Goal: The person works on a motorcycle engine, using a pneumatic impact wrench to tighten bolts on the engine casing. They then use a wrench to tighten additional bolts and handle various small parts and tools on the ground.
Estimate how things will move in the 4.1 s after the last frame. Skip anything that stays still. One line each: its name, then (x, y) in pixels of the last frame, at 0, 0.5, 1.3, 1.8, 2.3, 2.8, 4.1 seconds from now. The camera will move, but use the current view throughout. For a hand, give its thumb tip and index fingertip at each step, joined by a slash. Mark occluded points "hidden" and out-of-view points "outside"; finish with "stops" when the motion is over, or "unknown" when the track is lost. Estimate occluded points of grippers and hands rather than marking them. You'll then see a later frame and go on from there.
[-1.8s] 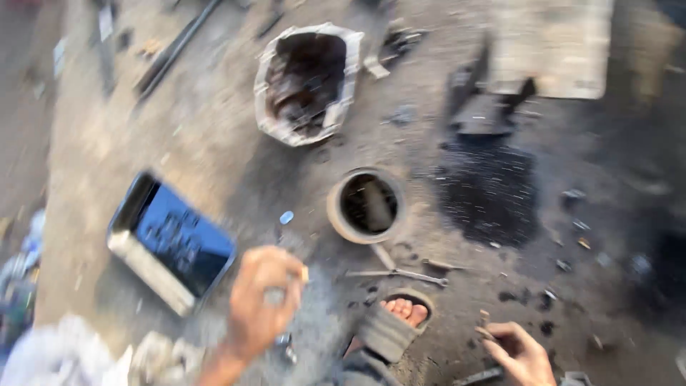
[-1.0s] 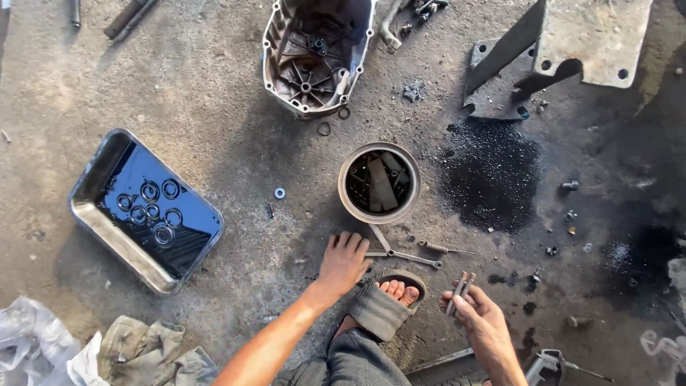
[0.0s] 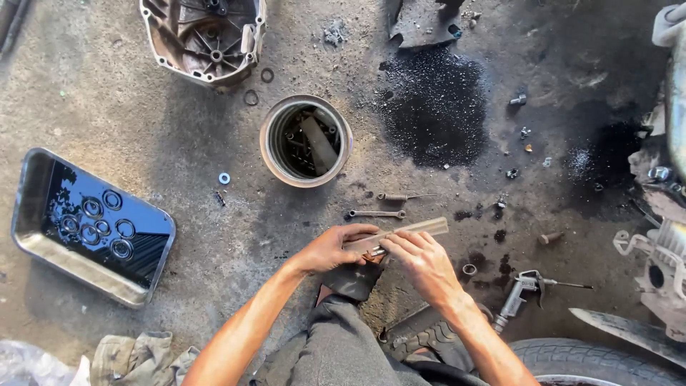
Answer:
bunch of short metal rods: (379, 250) (397, 222) (403, 219) (407, 219) (420, 229) (425, 228) (444, 246)
flat grey-brown strip: (398, 234) (370, 225) (364, 223) (365, 218) (372, 219) (384, 217) (449, 264)
left hand: (360, 257)/(378, 227) (351, 237)/(366, 218) (354, 232)/(368, 211) (377, 226)/(379, 206) (393, 217)/(391, 208) (408, 219)/(413, 214) (411, 265)/(450, 224)
right hand: (398, 252)/(386, 245) (424, 229)/(415, 223) (421, 229)/(424, 214) (424, 231)/(428, 217) (431, 242)/(433, 233) (431, 241)/(425, 234) (473, 259)/(452, 237)

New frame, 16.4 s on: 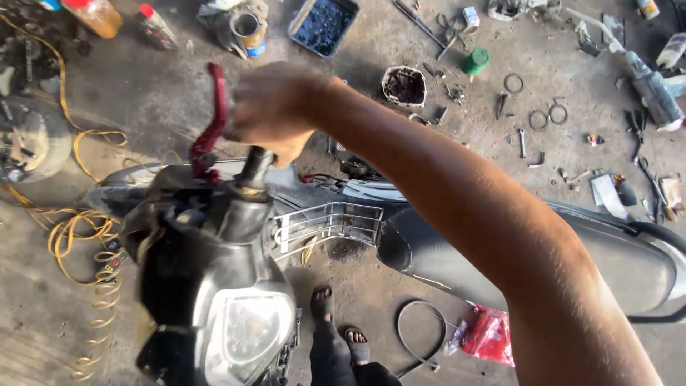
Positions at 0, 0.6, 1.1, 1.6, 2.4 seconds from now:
black motorcycle: (359, 236) (310, 183) (308, 166) (322, 171) (362, 170)
right hand: (274, 164)/(257, 133) (209, 29)/(175, 17) (477, 228)/(523, 210) (469, 233)/(514, 202) outside

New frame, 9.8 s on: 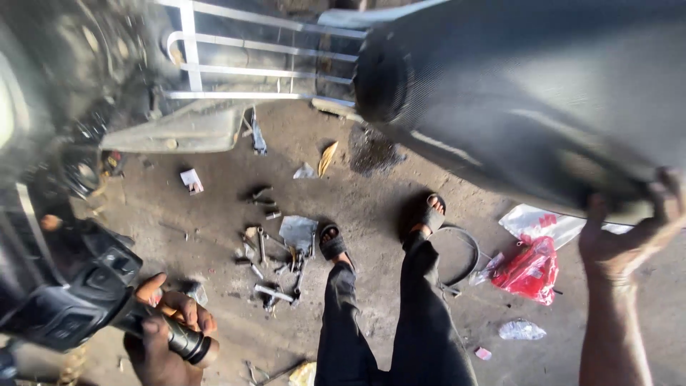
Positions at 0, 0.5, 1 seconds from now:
black motorcycle: (343, 70) (311, 65) (311, 65)
right hand: (606, 198)/(652, 190) (527, 384)/outside outside

